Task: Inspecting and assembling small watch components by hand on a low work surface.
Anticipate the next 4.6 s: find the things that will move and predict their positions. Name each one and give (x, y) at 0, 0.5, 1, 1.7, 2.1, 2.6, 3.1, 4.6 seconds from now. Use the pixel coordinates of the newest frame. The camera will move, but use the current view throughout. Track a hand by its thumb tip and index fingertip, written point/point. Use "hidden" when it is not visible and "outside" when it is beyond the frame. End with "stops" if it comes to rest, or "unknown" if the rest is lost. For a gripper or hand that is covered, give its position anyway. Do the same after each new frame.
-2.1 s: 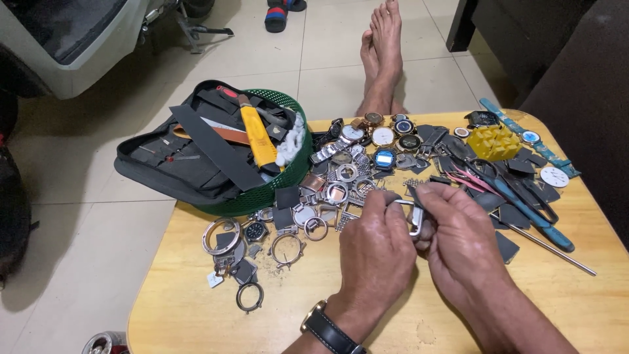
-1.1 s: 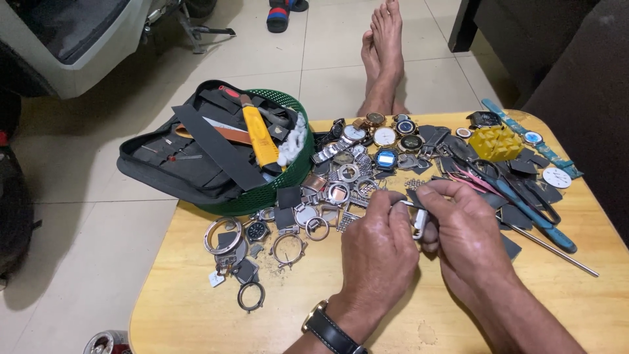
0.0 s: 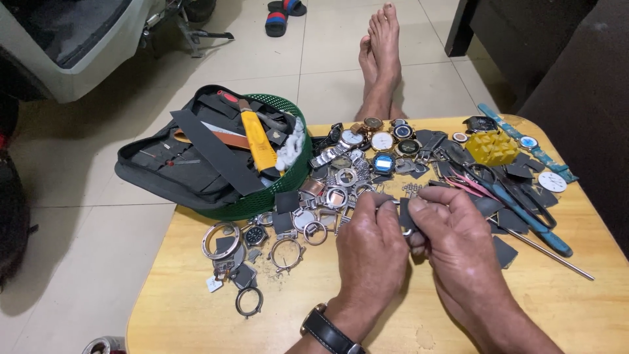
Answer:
silver rectangular watch case: (404, 217) (417, 227) (410, 225) (410, 229) (413, 229) (412, 225) (404, 226) (411, 223)
small dark sandpaper square: (407, 213) (420, 201) (415, 213) (409, 216) (411, 211) (410, 209) (405, 221) (415, 214)
left hand: (390, 207)/(395, 205) (404, 215)/(408, 213) (398, 213)/(401, 209) (398, 211)/(403, 212) (400, 211)/(404, 216) (397, 211)/(403, 213) (388, 206)/(393, 211) (398, 215)/(401, 203)
right hand: (416, 209)/(416, 192) (432, 202)/(422, 195) (423, 209)/(423, 196) (418, 214)/(421, 200) (419, 207)/(424, 197) (418, 205)/(418, 195) (413, 215)/(413, 197) (424, 212)/(425, 200)

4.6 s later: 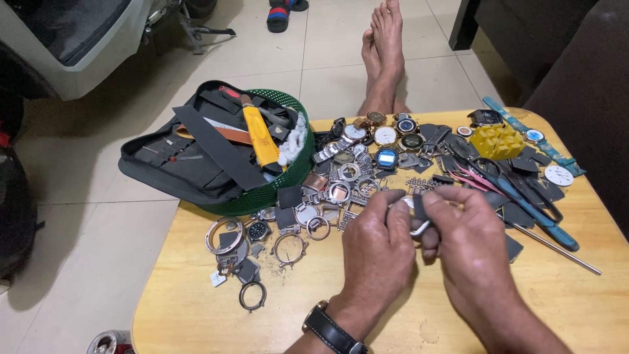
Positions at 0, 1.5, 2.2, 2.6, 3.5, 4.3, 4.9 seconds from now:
small dark sandpaper square: (420, 207) (426, 199) (413, 210) (409, 215) (419, 199) (410, 212) (429, 192)
left hand: (403, 208)/(406, 196) (397, 201)/(405, 199) (399, 202)/(406, 202) (396, 202)/(400, 199) (402, 204)/(404, 195) (395, 197)/(396, 197) (407, 204)/(410, 199)
right hand: (429, 205)/(430, 194) (436, 198)/(427, 191) (424, 204)/(428, 193) (418, 212)/(422, 196) (432, 193)/(420, 188) (420, 207)/(425, 190) (437, 189)/(426, 191)

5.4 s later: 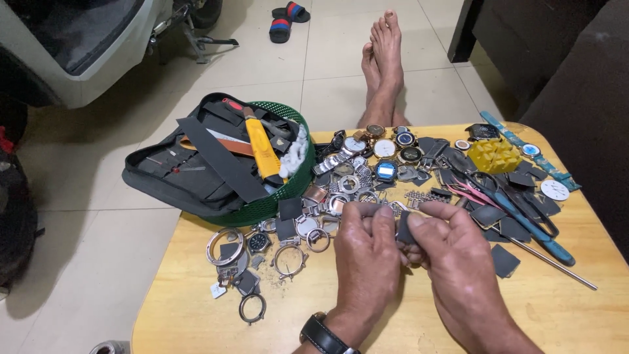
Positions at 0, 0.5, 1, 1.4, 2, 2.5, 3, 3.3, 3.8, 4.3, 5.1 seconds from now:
silver rectangular watch case: (403, 220) (413, 227) (415, 228) (410, 225) (410, 232) (419, 233) (409, 238) (421, 234) (412, 231) (402, 230) (400, 223)
small dark sandpaper square: (405, 228) (419, 212) (421, 207) (416, 217) (416, 228) (425, 213) (412, 228) (428, 214) (418, 218) (406, 235) (410, 224)
left hand: (392, 212)/(391, 212) (407, 223)/(408, 210) (406, 223)/(407, 210) (402, 222)/(401, 210) (400, 223)/(396, 219) (406, 230)/(410, 213) (401, 224)/(399, 222) (416, 236)/(414, 226) (407, 234)/(407, 209) (390, 218)/(385, 198) (394, 224)/(390, 196)
right hand: (416, 223)/(417, 206) (429, 208)/(431, 200) (428, 207)/(427, 200) (423, 214)/(424, 202) (426, 227)/(430, 214) (434, 212)/(437, 203) (424, 224)/(427, 207) (438, 211)/(444, 201) (427, 218)/(435, 201) (415, 231)/(416, 213) (420, 218)/(421, 203)

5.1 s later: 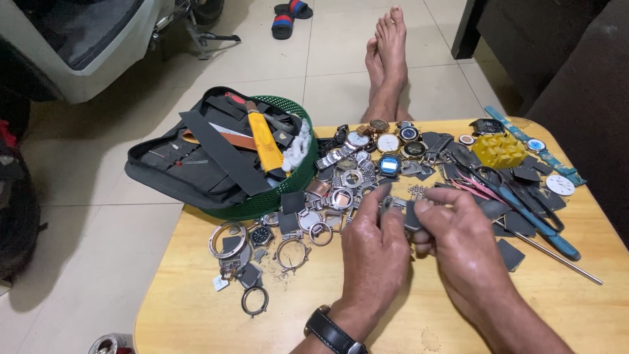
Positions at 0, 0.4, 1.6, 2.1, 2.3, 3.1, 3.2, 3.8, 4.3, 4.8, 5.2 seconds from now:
silver rectangular watch case: (402, 213) (404, 213) (410, 220) (411, 220) (415, 222) (421, 221) (411, 219) (409, 222) (420, 224) stops
small dark sandpaper square: (412, 215) (412, 219) (417, 216) (419, 213) (423, 205) (425, 204) (417, 214) (414, 215) (426, 210) (424, 202) (425, 203)
left hand: (396, 214)/(391, 187) (397, 211)/(397, 198) (405, 220)/(405, 200) (406, 221)/(404, 199) (410, 218)/(406, 203) (406, 218)/(406, 201) (398, 214)/(403, 194) (394, 214)/(390, 188) (402, 221)/(395, 189) (412, 221)/(413, 202) (407, 221)/(411, 201)
right hand: (422, 209)/(423, 194) (422, 216)/(422, 201) (427, 214)/(429, 199) (429, 216)/(432, 197) (431, 208)/(430, 195) (433, 203)/(435, 192) (428, 215)/(430, 197) (427, 215)/(428, 197) (437, 213)/(436, 201) (432, 202)/(439, 190) (435, 203)/(439, 192)

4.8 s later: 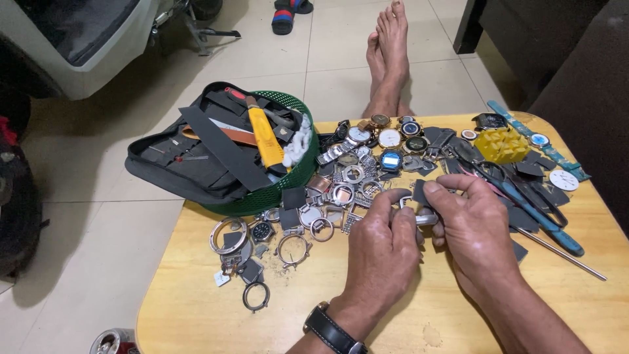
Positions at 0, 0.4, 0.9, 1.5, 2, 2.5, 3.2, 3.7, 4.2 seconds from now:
small dark sandpaper square: (421, 193) (422, 194) (420, 203) (425, 191) (416, 210) (416, 218) (414, 208) (418, 208) (428, 194)
left hand: (408, 212)/(410, 193) (404, 211)/(408, 192) (401, 206)/(407, 190) (410, 216)/(412, 204) (401, 208)/(402, 202) (395, 206)/(398, 201) (400, 207)/(399, 205) (399, 206)/(400, 189) (411, 214)/(414, 211)
right hand: (429, 192)/(436, 181) (432, 194)/(436, 182) (434, 200)/(433, 187) (436, 189)/(435, 186) (427, 207)/(427, 194) (430, 213)/(429, 194) (423, 207)/(429, 186) (430, 207)/(436, 188) (438, 193)/(443, 179)

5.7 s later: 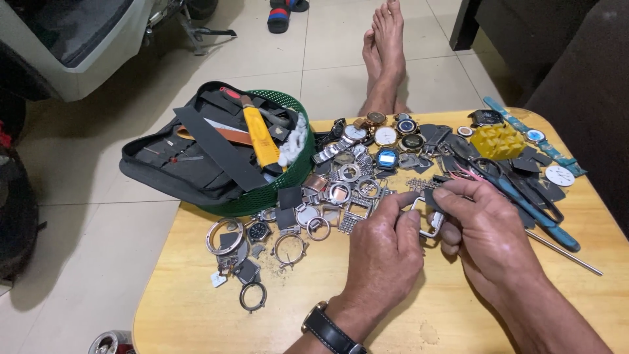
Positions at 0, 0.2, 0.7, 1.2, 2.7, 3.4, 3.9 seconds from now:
silver rectangular watch case: (426, 217) (424, 212) (441, 226) (440, 226) (422, 215) (411, 211) (423, 213)
small dark sandpaper square: (432, 200) (433, 196) (432, 202) (429, 199) (428, 205) (420, 208) (431, 195)
left hand: (410, 216)/(417, 199) (411, 213)/(417, 199) (423, 222)/(431, 220) (422, 221)/(428, 219) (414, 216)/(413, 195) (407, 208)/(402, 196) (409, 217)/(410, 200)
right hand: (441, 194)/(438, 187) (448, 191)/(438, 186) (442, 193)/(436, 193) (440, 193)/(440, 192) (440, 203)/(442, 187) (434, 209)/(435, 194) (444, 191)/(438, 183)

